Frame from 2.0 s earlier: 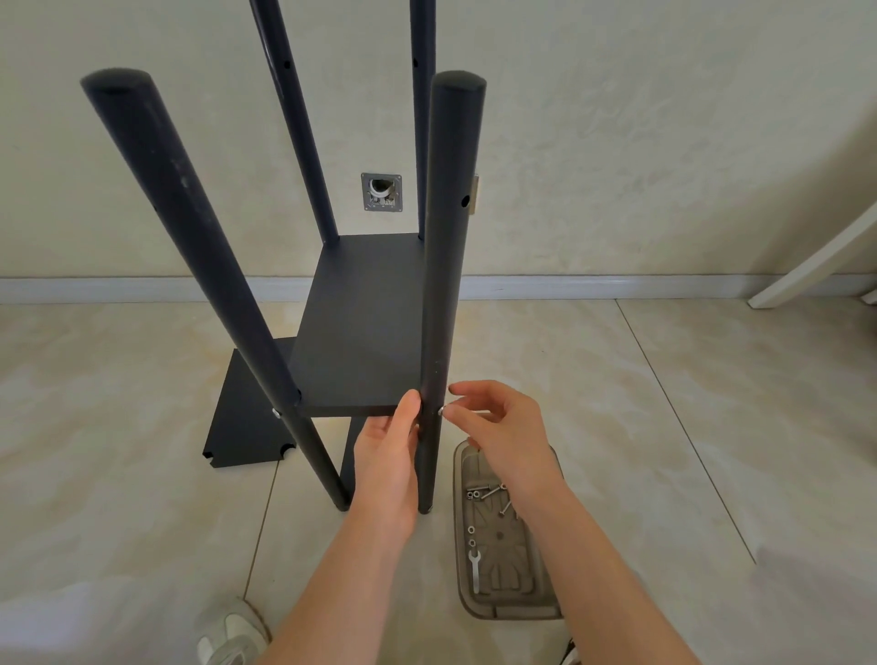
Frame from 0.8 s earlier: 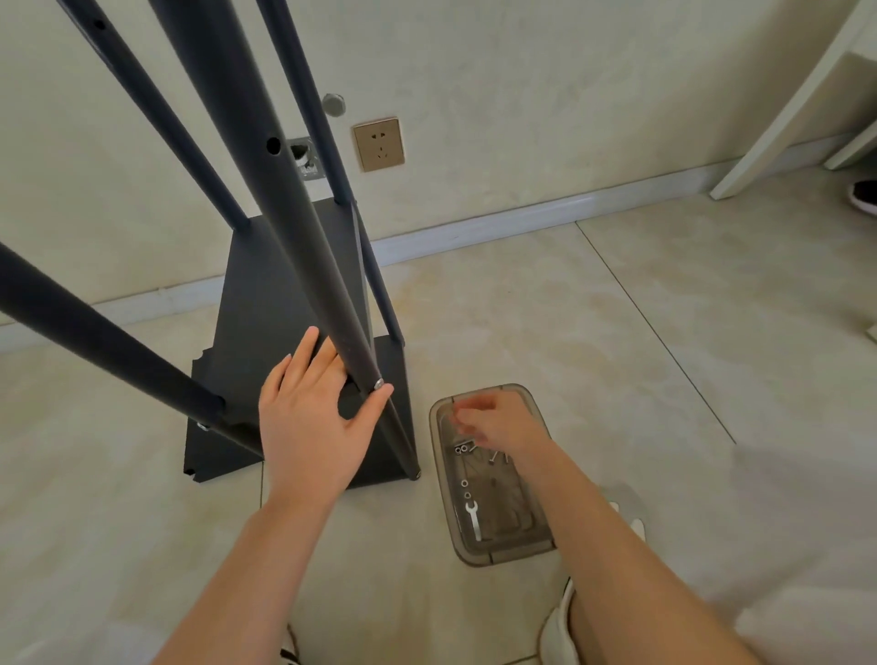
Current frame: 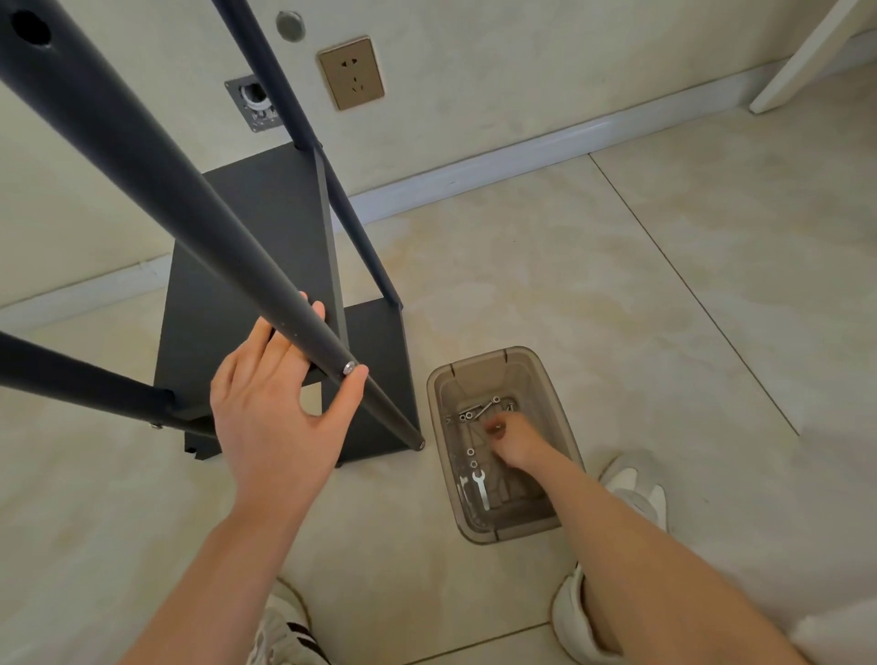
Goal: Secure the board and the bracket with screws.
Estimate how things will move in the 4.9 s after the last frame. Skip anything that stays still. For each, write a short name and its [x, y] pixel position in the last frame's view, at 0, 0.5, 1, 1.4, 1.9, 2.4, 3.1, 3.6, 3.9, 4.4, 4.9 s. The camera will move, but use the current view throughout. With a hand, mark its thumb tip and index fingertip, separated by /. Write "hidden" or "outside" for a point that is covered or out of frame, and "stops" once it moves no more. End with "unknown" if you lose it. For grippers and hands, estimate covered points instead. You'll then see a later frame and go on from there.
black four-post shelf frame: [260, 274] [257, 273] [254, 273] [246, 272] [244, 268] [232, 267] [225, 276] [190, 280] [140, 312] [54, 403] [71, 465]
small metal nut: [470, 451] hidden hidden hidden hidden [456, 329] hidden hidden hidden hidden hidden
left hand: [357, 365]/[320, 313] [359, 368]/[321, 317] [360, 366]/[325, 317] [358, 365]/[324, 314] [359, 366]/[318, 310] [361, 366]/[326, 313] [346, 355]/[327, 300] [317, 363]/[287, 303] [258, 389]/[211, 336] [164, 481]/[104, 429] [125, 559]/[97, 521]
right hand: [496, 442]/[486, 430] [479, 446]/[464, 437] [474, 450]/[469, 447] [490, 414]/[487, 413] [518, 359]/[515, 344] [458, 338]/[456, 332] [361, 320]/[341, 351] [316, 330]/[308, 365] [266, 340]/[266, 373] [183, 414]/[194, 436] [288, 437]/[296, 459]

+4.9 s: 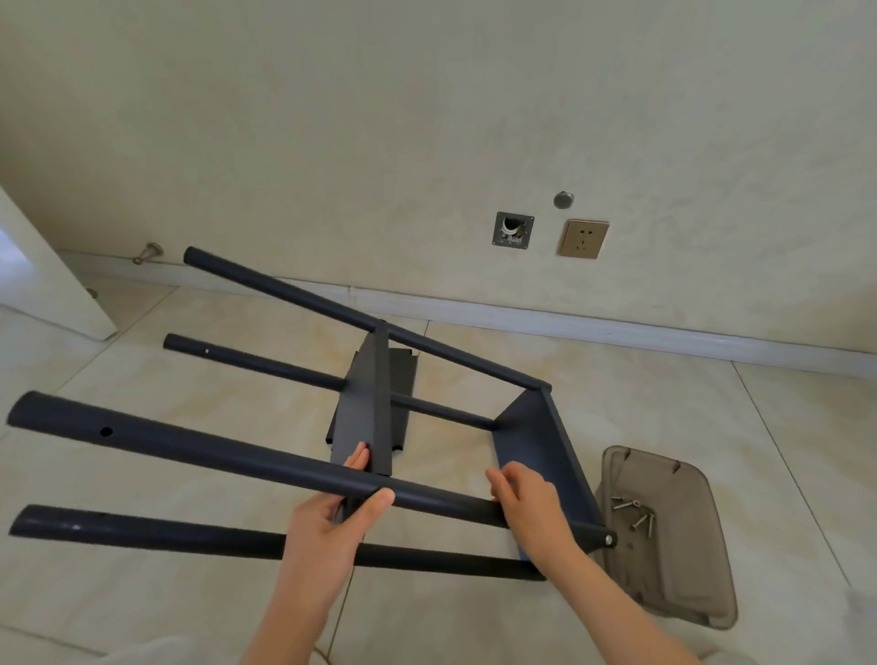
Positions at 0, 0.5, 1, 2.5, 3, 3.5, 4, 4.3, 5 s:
black four-post shelf frame: [366, 411] [363, 444] [379, 474] [403, 480] [398, 480] [398, 471] stops
left hand: [389, 494]/[370, 458] [361, 517]/[355, 496] [376, 545]/[368, 511] [382, 573]/[389, 472] [376, 596]/[388, 475] [380, 596]/[392, 476] stops
right hand: [490, 468]/[490, 488] [472, 492]/[477, 509] [483, 517]/[491, 536] [482, 544]/[494, 565] [459, 558]/[459, 553] [413, 554]/[404, 551] [388, 561]/[388, 565] [385, 557]/[382, 555] [383, 556]/[381, 555]

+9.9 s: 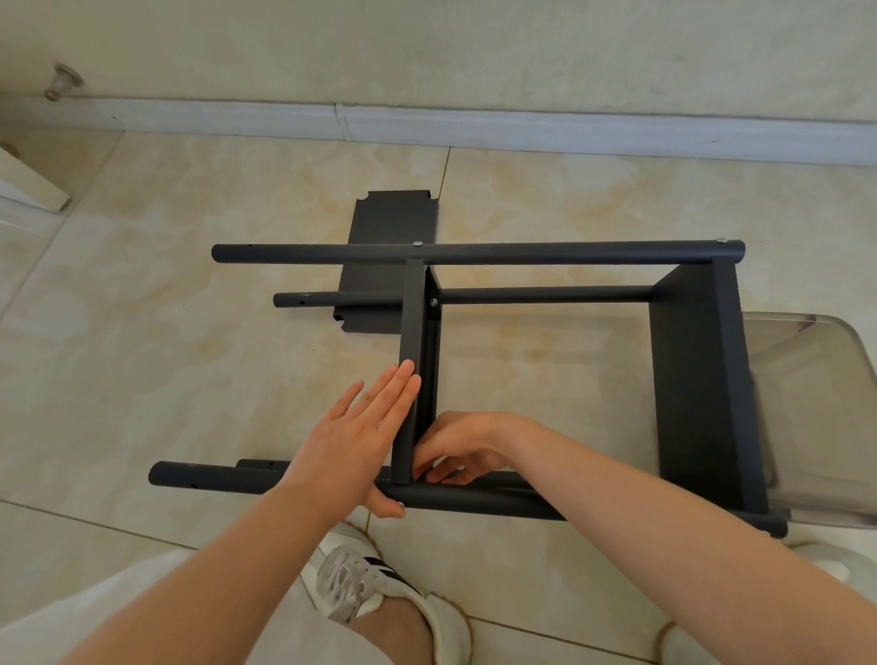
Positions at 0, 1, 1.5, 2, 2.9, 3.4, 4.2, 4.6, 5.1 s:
left hand: [412, 502]/[406, 372] [412, 504]/[405, 373] [412, 505]/[404, 373] [413, 506]/[405, 372] [412, 505]/[405, 375] [411, 505]/[405, 377] [372, 484]/[351, 469] [312, 472]/[319, 481] [320, 461]/[315, 457]
right hand: [406, 471]/[402, 472] [403, 471]/[402, 475] [403, 473]/[402, 476] [401, 471]/[403, 479] [409, 474]/[402, 474] [412, 473]/[407, 473] [455, 508]/[425, 466] [462, 509]/[427, 473] [473, 495]/[427, 473]

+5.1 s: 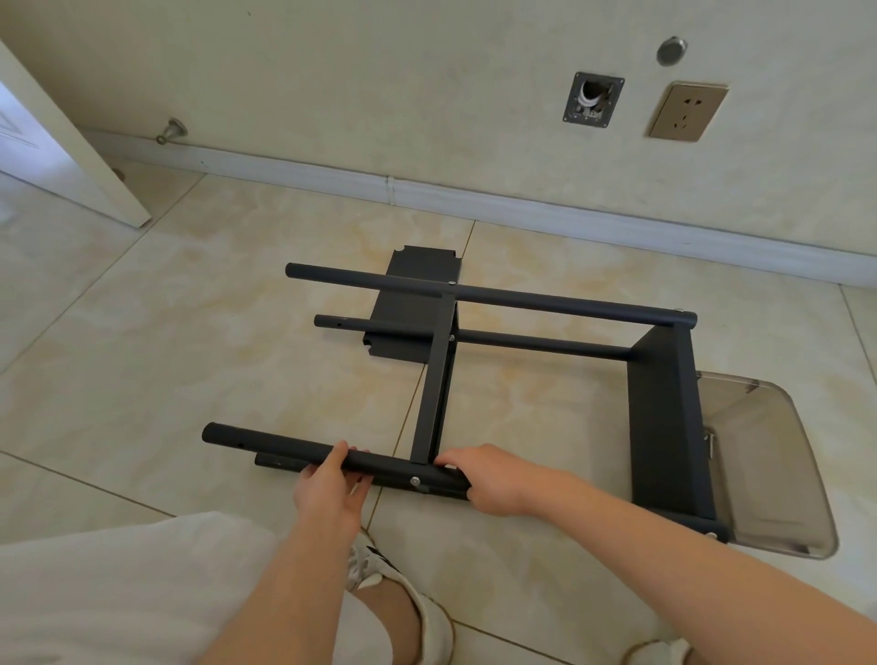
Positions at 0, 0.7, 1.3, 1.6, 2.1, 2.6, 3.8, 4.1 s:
black four-post shelf frame: [437, 378] [425, 373] [425, 301] [484, 264] [541, 269] [570, 265] [616, 268] [625, 272]
left hand: [350, 445]/[341, 445] [328, 423]/[314, 423] [350, 217]/[311, 193] [429, 169]/[391, 115] [460, 194]/[455, 146] [491, 175]/[492, 125] [532, 224]/[538, 189] [518, 237]/[533, 216]
right hand: [475, 485]/[437, 467] [458, 473]/[421, 458] [513, 369]/[482, 341] [690, 331]/[660, 319] [766, 219]/[786, 170] [814, 234]/[836, 182] [869, 289]/outside outside

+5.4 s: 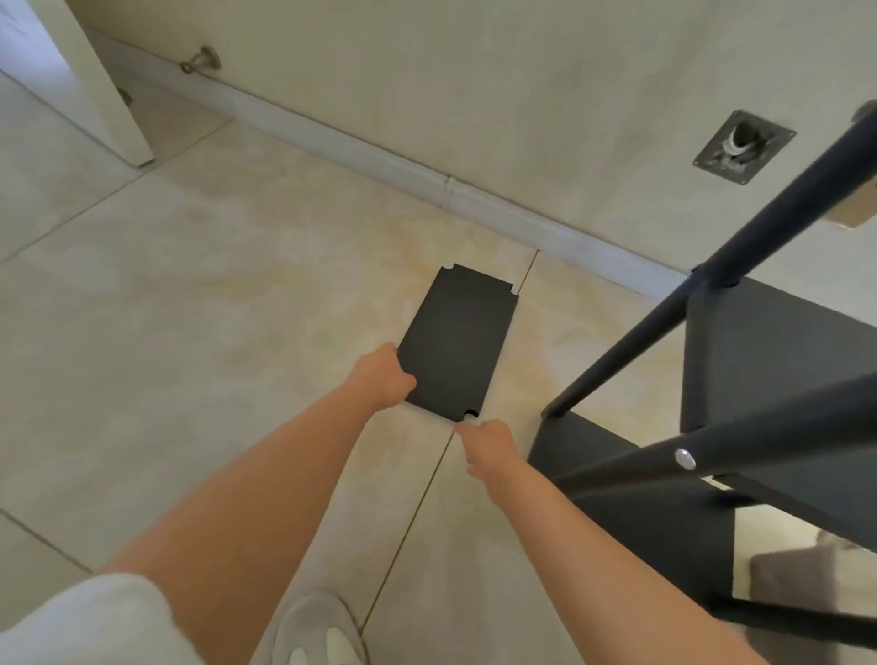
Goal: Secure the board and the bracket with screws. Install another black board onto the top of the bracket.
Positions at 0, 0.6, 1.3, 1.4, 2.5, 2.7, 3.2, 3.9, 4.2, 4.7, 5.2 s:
black board with notched corners: [456, 341] [451, 345] [439, 328] [434, 315] hidden hidden hidden hidden hidden hidden hidden
left hand: [406, 377]/[393, 358] [406, 378]/[380, 366] [381, 342]/[369, 346] [367, 352]/[355, 354] unknown
right hand: [462, 428]/[460, 436] [463, 427]/[465, 427] [446, 397]/[449, 392] [454, 398]/[461, 386] unknown

